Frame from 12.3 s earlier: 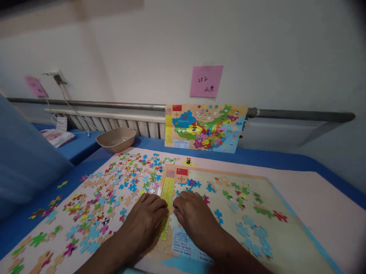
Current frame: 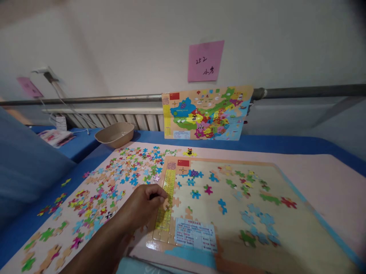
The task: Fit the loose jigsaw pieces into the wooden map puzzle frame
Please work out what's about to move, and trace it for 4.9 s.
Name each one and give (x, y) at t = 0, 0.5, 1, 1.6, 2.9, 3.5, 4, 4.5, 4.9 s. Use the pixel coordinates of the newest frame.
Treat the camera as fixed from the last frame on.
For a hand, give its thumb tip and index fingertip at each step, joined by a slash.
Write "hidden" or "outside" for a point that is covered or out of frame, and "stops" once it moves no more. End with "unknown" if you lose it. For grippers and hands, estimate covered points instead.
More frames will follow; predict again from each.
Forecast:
tan jigsaw piece: (167, 204) (164, 200) (161, 207) hidden hidden (162, 210) (164, 203) (170, 206) (171, 208)
left hand: (164, 198)/(166, 200) (160, 196)/(161, 199) (153, 204)/(157, 207) (149, 217)/(160, 219) (151, 217)/(159, 219) (151, 208)/(159, 210) (159, 200)/(162, 201) (166, 203)/(166, 204) (167, 204)/(169, 206)

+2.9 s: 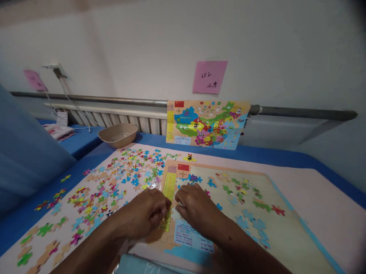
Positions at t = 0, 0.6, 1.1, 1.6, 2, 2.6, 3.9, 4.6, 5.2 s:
tan jigsaw piece: hidden (163, 211) (166, 204) (171, 207) (172, 209) hidden hidden hidden hidden
left hand: (153, 217)/(162, 219) (153, 208)/(161, 210) (162, 201)/(163, 202) (168, 204)/(168, 205) (168, 205)/(170, 208) (163, 198)/(164, 201) (164, 202)/(167, 205) (162, 207)/(168, 210) (162, 208)/(167, 212)

